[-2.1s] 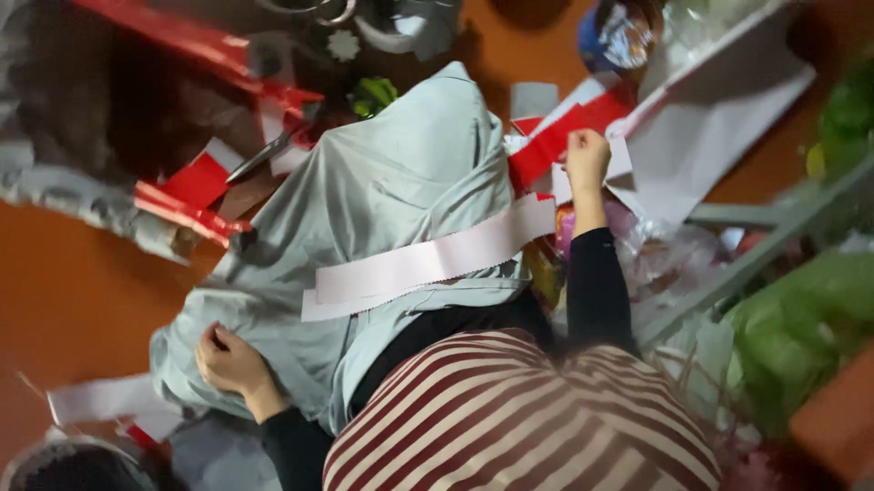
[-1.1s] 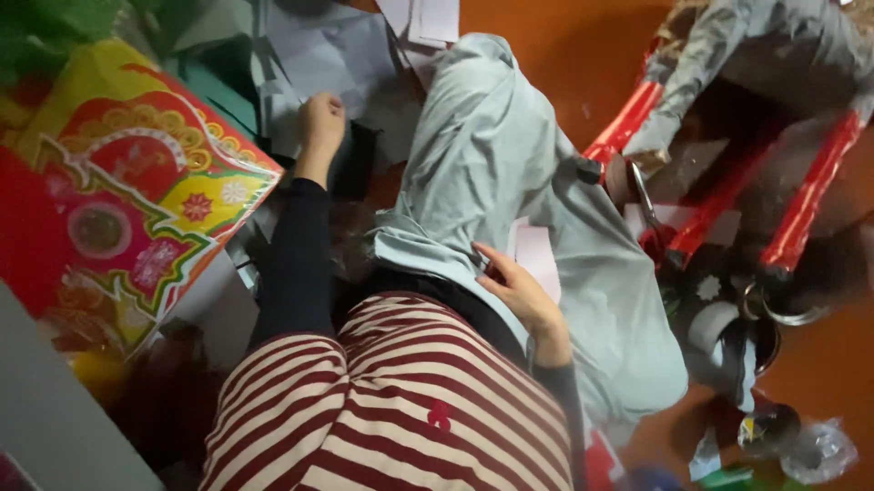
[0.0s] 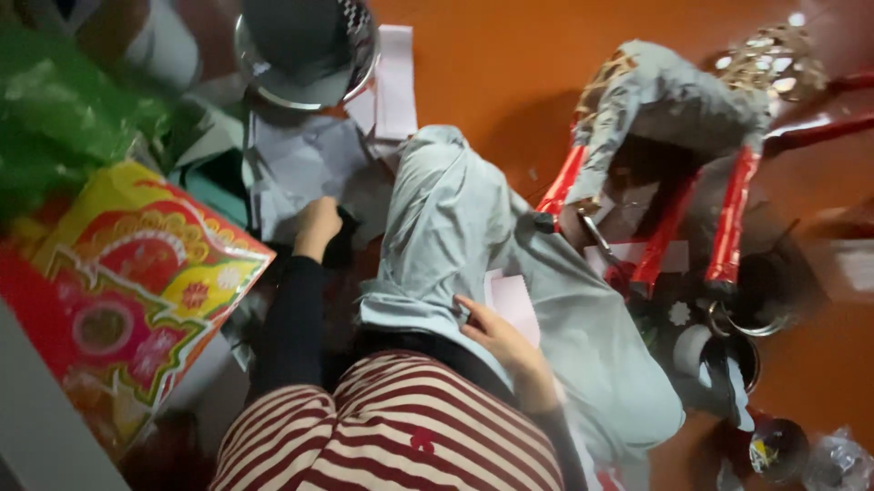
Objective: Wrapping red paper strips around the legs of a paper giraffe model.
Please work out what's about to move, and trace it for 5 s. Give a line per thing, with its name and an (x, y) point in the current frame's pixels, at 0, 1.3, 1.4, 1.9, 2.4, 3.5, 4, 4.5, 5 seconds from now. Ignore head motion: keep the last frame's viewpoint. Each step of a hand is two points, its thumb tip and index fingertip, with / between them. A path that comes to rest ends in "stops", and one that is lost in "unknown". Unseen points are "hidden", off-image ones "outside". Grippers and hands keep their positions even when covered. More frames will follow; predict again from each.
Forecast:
paper giraffe model: (676, 116) (676, 116) (683, 122) (660, 158) (708, 162) (708, 162) (708, 162) (708, 162) (737, 178)
black paper sheet: (339, 235) (496, 247) (488, 251) (479, 235) (489, 286) (551, 284) (515, 260) (525, 260) (536, 255)
left hand: (334, 210)/(336, 207) (500, 216)/(506, 220) (498, 219)/(507, 222) (489, 209)/(506, 204) (493, 273)/(508, 273) (504, 257)/(510, 252) (493, 248)/(499, 263) (498, 220)/(517, 242) (512, 206)/(552, 248)
right hand: (461, 331)/(456, 300) (604, 209)/(582, 205) (596, 200)/(600, 191) (555, 261)/(579, 240) (519, 308)/(522, 295) (605, 310)/(595, 304) (499, 305)/(511, 277) (573, 284)/(605, 263) (566, 262)/(574, 249)

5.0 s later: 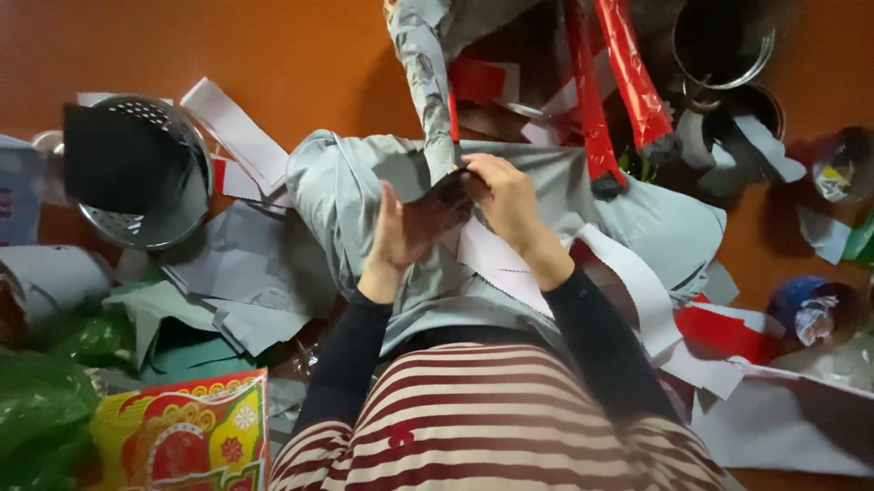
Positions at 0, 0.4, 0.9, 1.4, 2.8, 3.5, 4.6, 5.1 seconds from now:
paper giraffe model: (485, 20) (471, 14) (468, 9) (551, 6) (458, 25) (446, 32) outside outside
black paper sheet: (440, 205) (430, 176) (427, 172) (450, 191) (443, 174) (439, 184) (431, 179) (459, 195)
red paper strip with white back: (621, 270) (621, 270) (621, 270) (621, 270) (621, 270) (621, 270) (629, 216) (646, 323)
left hand: (390, 178)/(455, 182) (451, 199)/(450, 184) (427, 174)/(450, 174) (430, 158)/(426, 148) (445, 150)/(442, 137) (424, 148)/(441, 134) (434, 153)/(439, 156) (461, 176)/(471, 172)
right hand: (470, 188)/(464, 173) (453, 156)/(463, 156) (449, 152)/(461, 152) (455, 161)/(465, 161) (438, 147)/(493, 107) (391, 135)/(401, 63) (626, 221)/(630, 202) (731, 43)/(739, 36)

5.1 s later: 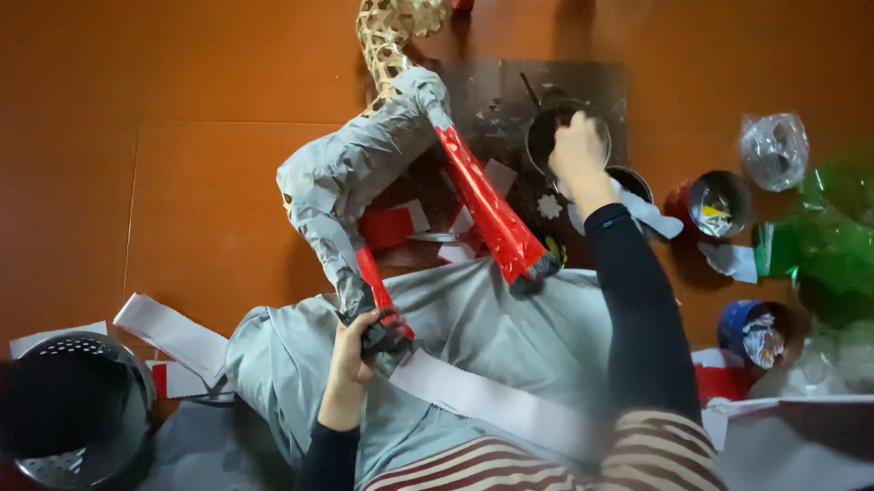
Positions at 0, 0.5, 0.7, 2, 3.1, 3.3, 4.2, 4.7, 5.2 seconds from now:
paper giraffe model: (371, 161) (352, 175) (338, 180) (340, 178) (335, 181) (335, 181) (338, 190) (337, 185) (333, 193)
red paper strip with white back: (594, 396) (579, 241) (574, 192) (466, 295) (405, 257) (406, 261) (414, 261) (435, 271) (437, 268)
left hand: (375, 313)/(386, 305) (376, 313)/(366, 308) (370, 310)/(358, 301) (314, 283)/(355, 296) (320, 313)/(334, 309) (324, 316)/(334, 316) (362, 310)/(351, 290) (360, 307)/(352, 286) (362, 321)/(308, 299)
right hand: (559, 148)/(563, 141) (532, 164)/(538, 163) (534, 157)/(540, 154) (359, 325)/(337, 312) (385, 283)/(391, 289) (388, 282)/(402, 292) (384, 289)/(385, 280) (343, 292)/(355, 262) (340, 288)/(335, 286)

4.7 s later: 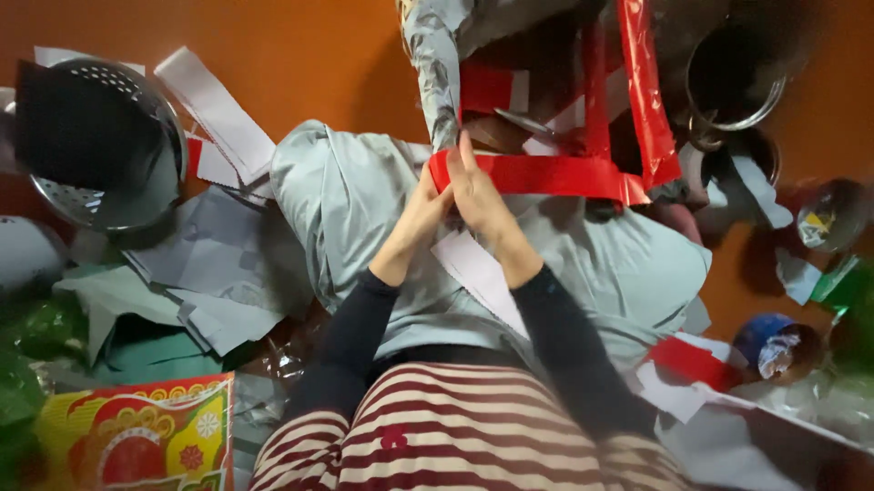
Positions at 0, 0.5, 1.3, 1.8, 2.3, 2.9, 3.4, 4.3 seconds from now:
paper giraffe model: (498, 20) (489, 29) (509, 19) outside (513, 6) (515, 4) (513, 22) (506, 24)
red paper strip with white back: (539, 175) (548, 170) (444, 9) (496, 128) (537, 131) (507, 152) (414, 148) (491, 127)
left hand: (458, 176)/(452, 151) (460, 192)/(414, 143) (519, 80)/(549, 38) (464, 156)/(433, 147) (479, 173)/(473, 160) (472, 179)/(461, 159) (402, 146)/(341, 118) (465, 150)/(435, 119)
right hand: (453, 152)/(467, 126) (448, 147)/(439, 143) (444, 190)/(449, 168) (490, 142)/(484, 141) (599, 141)/(590, 125) (442, 155)/(458, 163) (446, 150)/(444, 136) (482, 136)/(472, 147)

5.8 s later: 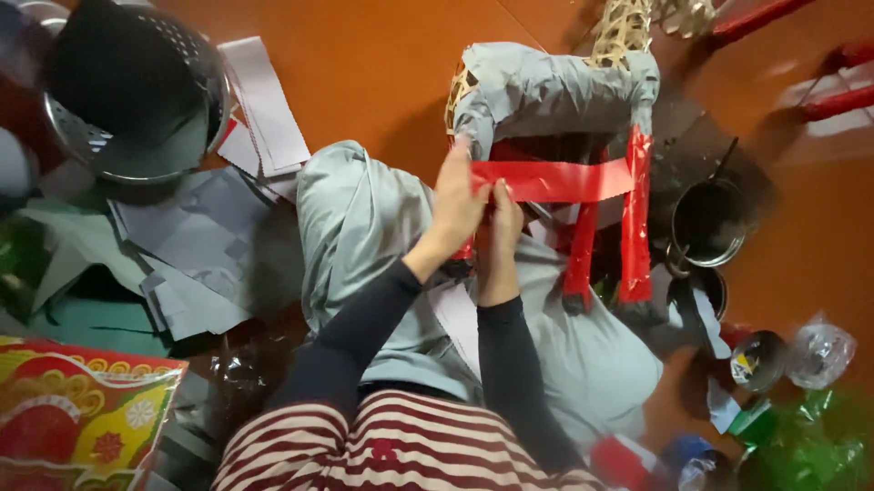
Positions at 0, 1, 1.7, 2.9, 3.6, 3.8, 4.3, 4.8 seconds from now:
paper giraffe model: (553, 98) (550, 101) (563, 102) (570, 94) (563, 104) (566, 94) (559, 86) (554, 80)
black paper sheet: (456, 269) (451, 272) (464, 269) (474, 269) (461, 276) (458, 268) (465, 262) (462, 258)
red paper strip with white back: (539, 181) (458, 212) (482, 202) (510, 151) (488, 178) (484, 175) (484, 171) (493, 158)
left hand: (488, 187)/(464, 137) (470, 183)/(467, 170) (486, 196)/(458, 153) (496, 148)/(469, 103) (485, 158)/(492, 178) (489, 158)/(491, 180) (497, 166)/(498, 155) (463, 142)/(495, 168)
right hand: (502, 179)/(491, 178) (475, 162)/(484, 164) (481, 160)/(482, 169) (528, 145)/(522, 141) (471, 237)/(479, 215) (469, 232)/(483, 209) (492, 187)/(475, 175) (539, 144)/(534, 135)

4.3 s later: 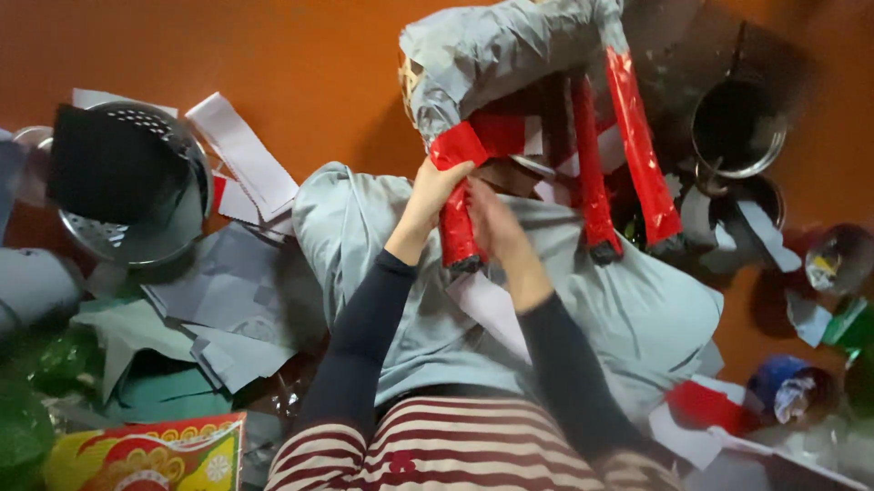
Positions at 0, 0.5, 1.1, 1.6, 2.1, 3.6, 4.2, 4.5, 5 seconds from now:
paper giraffe model: (508, 61) (503, 57) (508, 61) (504, 52) (507, 62) (547, 56) (542, 64) stops
red paper strip with white back: (459, 170) (467, 153) (463, 155) (458, 181) (454, 204) (466, 177) (462, 180) stops
left hand: (470, 162)/(469, 150) (430, 149)/(471, 163) (468, 175)/(471, 176) (471, 187)/(476, 180) (412, 130)/(427, 142) (440, 141)/(445, 122) (434, 128)/(441, 124) stops
right hand: (474, 183)/(455, 175) (509, 125)/(503, 116) (459, 159)/(468, 143) (434, 115)/(436, 116) (431, 135)/(460, 117) (451, 211)/(484, 160) (448, 212)/(481, 162) stops

